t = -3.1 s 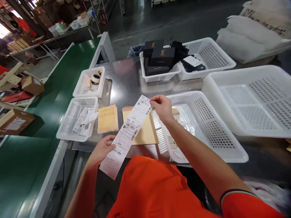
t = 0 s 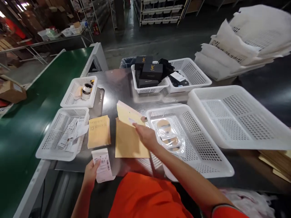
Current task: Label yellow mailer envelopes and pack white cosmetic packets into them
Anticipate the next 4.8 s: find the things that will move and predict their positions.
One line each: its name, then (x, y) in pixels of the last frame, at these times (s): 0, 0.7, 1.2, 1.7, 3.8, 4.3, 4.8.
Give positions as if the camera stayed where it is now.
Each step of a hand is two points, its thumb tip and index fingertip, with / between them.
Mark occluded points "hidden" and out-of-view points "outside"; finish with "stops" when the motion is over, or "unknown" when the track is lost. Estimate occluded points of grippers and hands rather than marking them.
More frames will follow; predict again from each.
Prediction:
long white label strip: (103, 165) (123, 162) (122, 177) hidden hidden hidden (104, 151)
yellow mailer envelope: (130, 115) (116, 109) stops
white shipping label: (132, 122) (124, 110) (124, 110) (124, 110) hidden hidden hidden
white shipping label: hidden (127, 138) (124, 165) (131, 137) (126, 106) stops
left hand: (102, 159)/(104, 159) (123, 160)/(125, 158) (126, 166)/(126, 170) unknown
right hand: (136, 131)/(130, 126) (128, 144)/(132, 148) (126, 157)/(124, 161) (133, 143)/(130, 141) (120, 145)/(121, 138) (117, 175)/(115, 165) (119, 159)/(119, 161)

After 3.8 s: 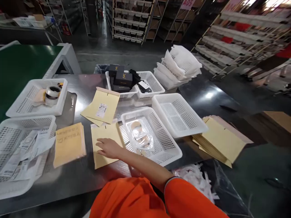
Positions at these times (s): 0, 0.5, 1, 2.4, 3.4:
long white label strip: hidden hidden (76, 165) (83, 182) (85, 181)
white shipping label: hidden hidden hidden (121, 127) (109, 143)
right hand: (96, 153)/(96, 146) (93, 188)/(90, 179) (94, 169)/(94, 172) (126, 119)/(125, 118) (107, 154)/(103, 144)

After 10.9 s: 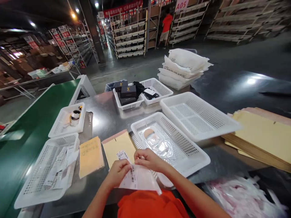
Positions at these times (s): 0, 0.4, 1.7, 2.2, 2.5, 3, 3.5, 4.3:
long white label strip: (136, 177) (127, 177) (113, 167) (121, 165) (120, 172) (125, 175) (125, 174) (124, 171)
left hand: (131, 164)/(129, 173) (128, 162)/(124, 172) (106, 160)/(99, 152) (119, 165)/(113, 155) (115, 165)/(109, 155) (116, 168)/(117, 177) (118, 169)/(118, 176) (116, 172)/(118, 172)
right hand: (133, 163)/(136, 163) (146, 164)/(150, 167) unknown

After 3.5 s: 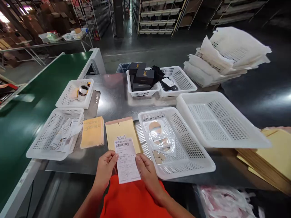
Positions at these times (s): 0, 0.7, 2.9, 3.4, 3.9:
pinkish paper slip: hidden hidden (73, 124) (68, 121) (53, 129)
left hand: (120, 154)/(119, 160) (118, 156)/(119, 156) (80, 129)/(74, 123) (70, 122)/(73, 121) (38, 127)/(49, 122)
right hand: (136, 155)/(135, 165) (134, 160)/(131, 158) unknown

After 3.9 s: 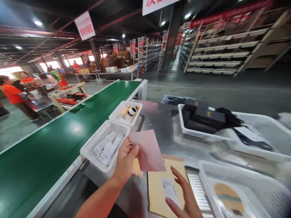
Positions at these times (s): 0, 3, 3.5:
yellow mailer envelope: (167, 187) (173, 199) (178, 201)
white shipping label: (170, 190) (172, 204) (179, 208)
clear packet with beige puff: (230, 200) (242, 212) outside
left hand: (140, 145)/(140, 141) (155, 203)/(153, 206) (158, 213)/(156, 212)
right hand: (168, 196)/(172, 172) outside outside

